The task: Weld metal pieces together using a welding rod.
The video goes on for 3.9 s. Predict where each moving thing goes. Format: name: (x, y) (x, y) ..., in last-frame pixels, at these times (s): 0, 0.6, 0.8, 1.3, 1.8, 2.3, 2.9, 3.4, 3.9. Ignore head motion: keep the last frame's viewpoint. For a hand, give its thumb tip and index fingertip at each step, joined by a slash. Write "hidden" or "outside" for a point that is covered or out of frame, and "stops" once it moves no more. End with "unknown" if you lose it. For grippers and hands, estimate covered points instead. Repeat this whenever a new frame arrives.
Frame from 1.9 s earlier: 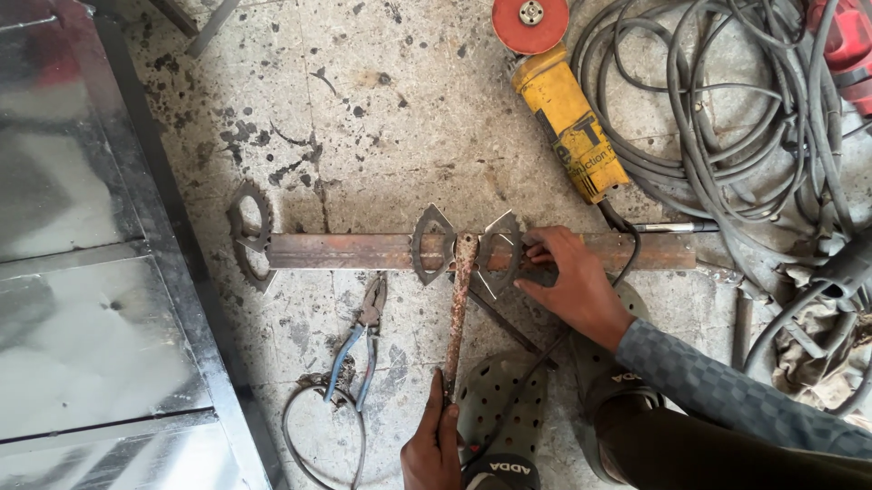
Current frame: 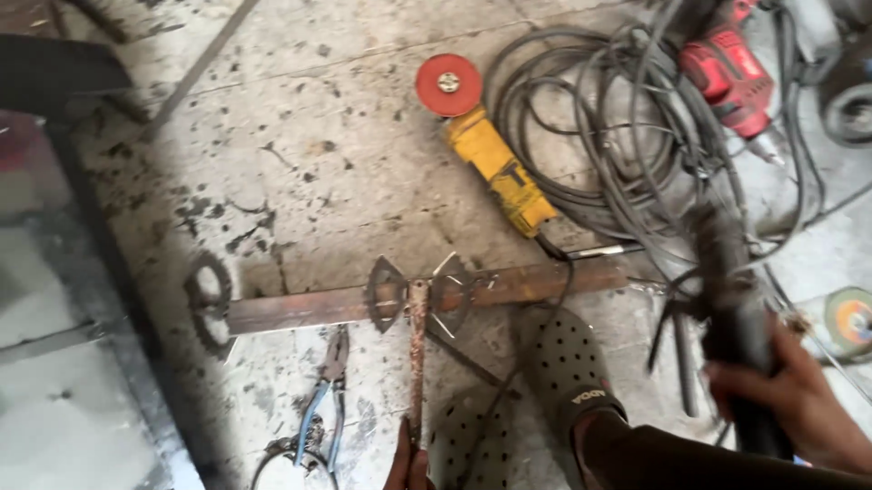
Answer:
rusty metal rod: hidden (417, 379) (413, 378) (391, 376) (300, 270) (323, 259) (320, 263) (423, 366) (425, 382)
welding electrode holder: (736, 333) (501, 362) (486, 363) (500, 358) (499, 310) (493, 304) (496, 307) (531, 353) (495, 363)
right hand: (725, 358)/(730, 342) (511, 363)/(509, 328) (500, 364)/(503, 331) (519, 360)/(524, 317) (505, 335)/(513, 264) (501, 337)/(510, 268) (511, 343)/(515, 272) (552, 381)/(556, 318) (521, 389)/(519, 313)

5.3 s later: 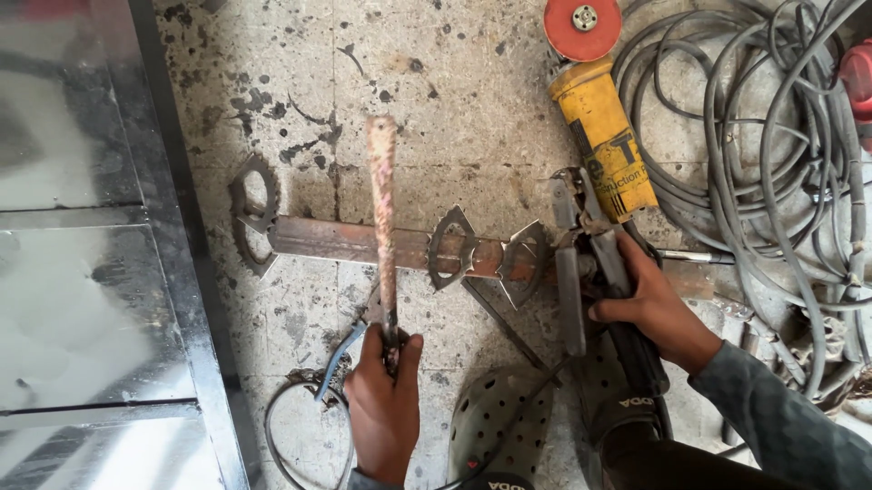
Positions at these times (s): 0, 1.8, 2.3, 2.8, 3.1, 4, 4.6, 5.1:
rusty metal rod: (386, 234) hidden hidden (441, 361) (477, 329) (492, 324) stops
welding electrode holder: (605, 275) (720, 301) (736, 360) (655, 310) (614, 318) (593, 321) stops
right hand: (596, 314)/(613, 235) (697, 340)/(731, 269) (730, 406)/(745, 331) (643, 347)/(658, 274) (612, 345)/(620, 276) (588, 346)/(601, 288) stops

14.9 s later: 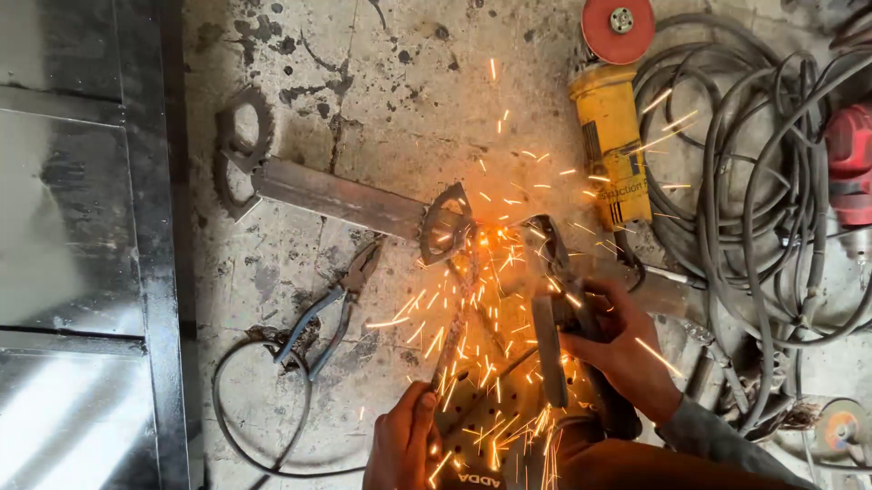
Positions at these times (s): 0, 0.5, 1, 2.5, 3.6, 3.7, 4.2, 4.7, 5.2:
welding electrode holder: (567, 316) (563, 321) (569, 319) (573, 314) (571, 337) stops
right hand: (562, 342)/(574, 287) (558, 348)/(573, 293) (564, 344)/(572, 293) (567, 339)/(575, 289) (568, 372)/(577, 314) (567, 373)/(576, 313) (560, 372)/(570, 315) (564, 365)/(567, 308) (566, 371)/(575, 315)

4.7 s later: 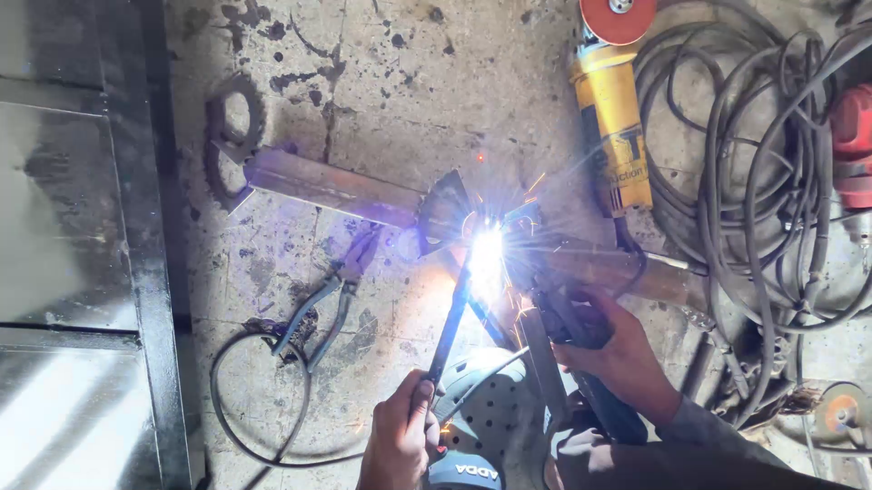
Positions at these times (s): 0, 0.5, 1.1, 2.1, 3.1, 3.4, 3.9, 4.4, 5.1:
welding electrode holder: (559, 321) (562, 325) (560, 321) (577, 314) (580, 307) (567, 301) (559, 288) (552, 287) (542, 283)
left hand: (426, 385)/(440, 393) (424, 388)/(437, 393) (428, 388)/(442, 397) (427, 384)/(438, 391) (420, 387)/(427, 404) (422, 383)/(432, 406) (419, 382)/(427, 405) stops
right hand: (557, 354)/(560, 296) (559, 359)/(568, 303) (556, 357)/(562, 299) (572, 347)/(584, 290) (579, 338)/(588, 281) (564, 334)/(577, 270) (556, 321)/(569, 260) (550, 323)/(564, 259) (540, 316)/(554, 254)

